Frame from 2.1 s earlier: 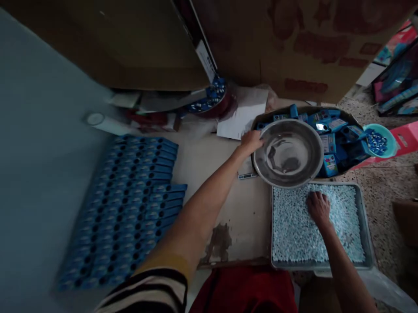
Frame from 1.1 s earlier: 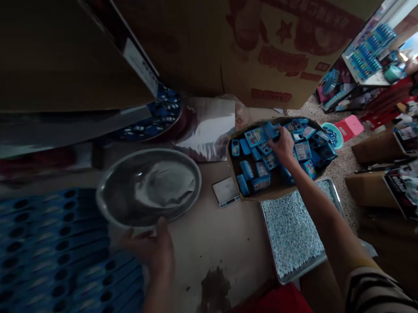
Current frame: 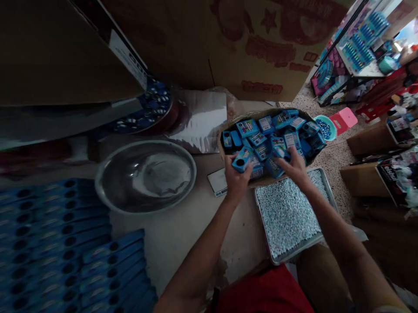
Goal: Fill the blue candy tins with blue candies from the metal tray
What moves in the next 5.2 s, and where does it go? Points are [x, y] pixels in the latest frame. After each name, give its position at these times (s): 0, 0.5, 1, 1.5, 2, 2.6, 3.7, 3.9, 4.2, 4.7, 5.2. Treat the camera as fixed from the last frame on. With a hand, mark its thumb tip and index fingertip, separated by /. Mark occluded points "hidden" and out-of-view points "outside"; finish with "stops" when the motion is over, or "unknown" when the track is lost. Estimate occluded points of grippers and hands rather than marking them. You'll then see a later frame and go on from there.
blue candy tin: [242, 160] [263, 186] [261, 234] [272, 206] [283, 211] [282, 218] [276, 216] [280, 219] [277, 214] [279, 215] [283, 215]
blue candy tin: [281, 150] [274, 187] [271, 223] [276, 198] [287, 203] [285, 210] [280, 209] [284, 211] [281, 206] [283, 207] [288, 208]
left hand: [255, 162]/[242, 156] [264, 203]/[262, 182] [271, 253]/[271, 219] [284, 212]/[272, 200] [288, 217]/[286, 202] [290, 223]/[284, 207] [282, 220]/[281, 205] [287, 220]/[286, 205] [289, 219]/[279, 203] [282, 220]/[283, 205] [294, 216]/[290, 203]
right hand: [273, 158]/[283, 155] [257, 199]/[269, 183] [270, 252]/[269, 217] [314, 198]/[310, 193] [310, 195]/[306, 195] [318, 206]/[302, 210] [313, 204]/[302, 210] [318, 213]/[303, 216] [298, 221]/[299, 209] [307, 196]/[301, 195] [322, 215]/[307, 215]

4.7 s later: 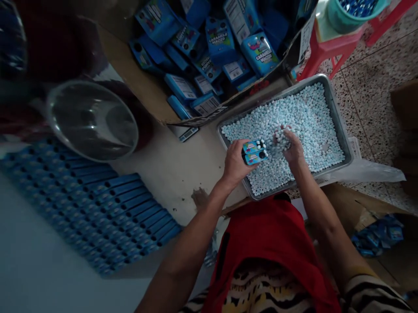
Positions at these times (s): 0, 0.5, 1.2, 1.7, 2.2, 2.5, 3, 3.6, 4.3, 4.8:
blue candy tin: [255, 156] [253, 156] [243, 166] [248, 162] [257, 166] [247, 166] [206, 157] stops
blue candy tin: [253, 146] [251, 146] [240, 155] [246, 152] [255, 155] [244, 156] [196, 148] [193, 145] [261, 154] [270, 156]
left hand: [256, 162]/[249, 144] [265, 157]/[252, 139] [247, 168]/[235, 149] [252, 166]/[244, 146] [257, 166]/[254, 151] [250, 168]/[238, 151] [209, 157]/[190, 148] [195, 148]/[191, 142] [263, 161]/[258, 148] [269, 161]/[266, 150]
right hand: [286, 126]/[282, 129] [280, 150]/[259, 151] [259, 132]/[263, 127] [272, 132]/[263, 148] [283, 136]/[279, 142] [280, 144]/[282, 145] [264, 148]/[275, 132] [269, 125]/[271, 137] [282, 122]/[277, 148] [295, 130]/[289, 158]

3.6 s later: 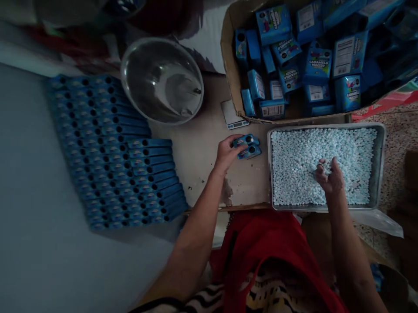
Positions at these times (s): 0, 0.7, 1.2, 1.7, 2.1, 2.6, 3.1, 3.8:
blue candy tin: [250, 152] [250, 152] [250, 152] [250, 152] [250, 152] [291, 171] [305, 181] [226, 151]
blue candy tin: [244, 141] [307, 175] [313, 179] [246, 184] [236, 172] [232, 178] stops
left hand: [248, 145]/[243, 137] [312, 184]/[310, 170] [313, 184]/[315, 174] [248, 188]/[242, 181] [242, 171]/[231, 158] [291, 175]/[296, 166] [302, 184]/[309, 177] [228, 155]/[222, 147]
right hand: [331, 156]/[320, 163] [378, 174]/[350, 186] [378, 180]/[350, 195] [320, 174]/[321, 171] [307, 160]/[309, 163] [364, 168]/[340, 177] [368, 176]/[343, 186] [324, 120]/[323, 119]

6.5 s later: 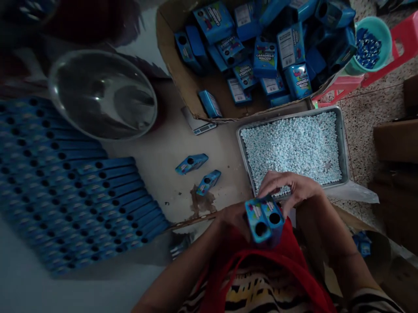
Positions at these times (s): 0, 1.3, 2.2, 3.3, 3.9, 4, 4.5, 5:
blue candy tin: hidden [270, 160] [275, 165] [267, 168] [279, 166] [278, 161] [261, 165] [264, 169]
blue candy tin: [272, 213] [265, 151] [272, 157] [266, 158] [277, 155] [274, 151] [256, 156] [261, 159]
right hand: [281, 213]/[263, 195] [303, 144]/[299, 152] [309, 142]/[291, 151] [303, 148]/[293, 148] [336, 163]/[307, 157] [324, 153]/[312, 149] [282, 139]/[287, 140] [302, 152]/[289, 161]

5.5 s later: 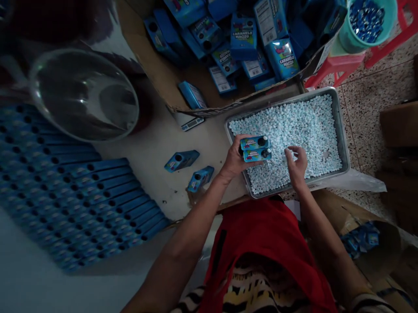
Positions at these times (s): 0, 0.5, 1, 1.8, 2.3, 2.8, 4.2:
blue candy tin: [257, 155] [251, 160] [259, 156] [268, 160] [265, 153] stops
blue candy tin: [254, 143] [249, 148] [255, 145] [264, 146] [259, 140] [262, 134] [249, 133]
left hand: [264, 164]/[251, 138] [256, 164]/[247, 142] [261, 160]/[253, 139] [273, 165]/[264, 142] [264, 147]/[260, 134] [268, 140]/[264, 127] [249, 138]/[246, 127]
right hand: [286, 149]/[286, 149] [275, 144]/[282, 140] [293, 131]/[285, 144] [299, 137]/[298, 137] [303, 120]/[300, 128] [293, 108]/[285, 123] [300, 117]/[293, 125]

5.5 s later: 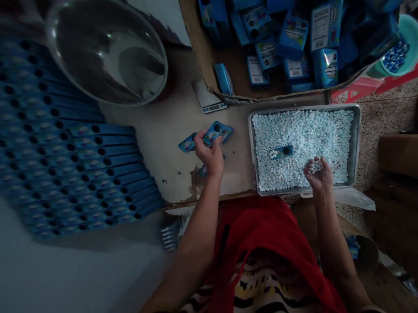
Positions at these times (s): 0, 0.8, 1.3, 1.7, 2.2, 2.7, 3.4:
blue candy tin: [281, 153] [282, 153] [286, 151] [285, 151] [272, 146] [272, 151] [272, 152]
right hand: [319, 156]/[317, 158] [322, 153]/[322, 159] [339, 137]/[322, 150] [336, 142]/[315, 151] [300, 151]/[307, 144] [318, 138]/[313, 144] [324, 136]/[312, 146]

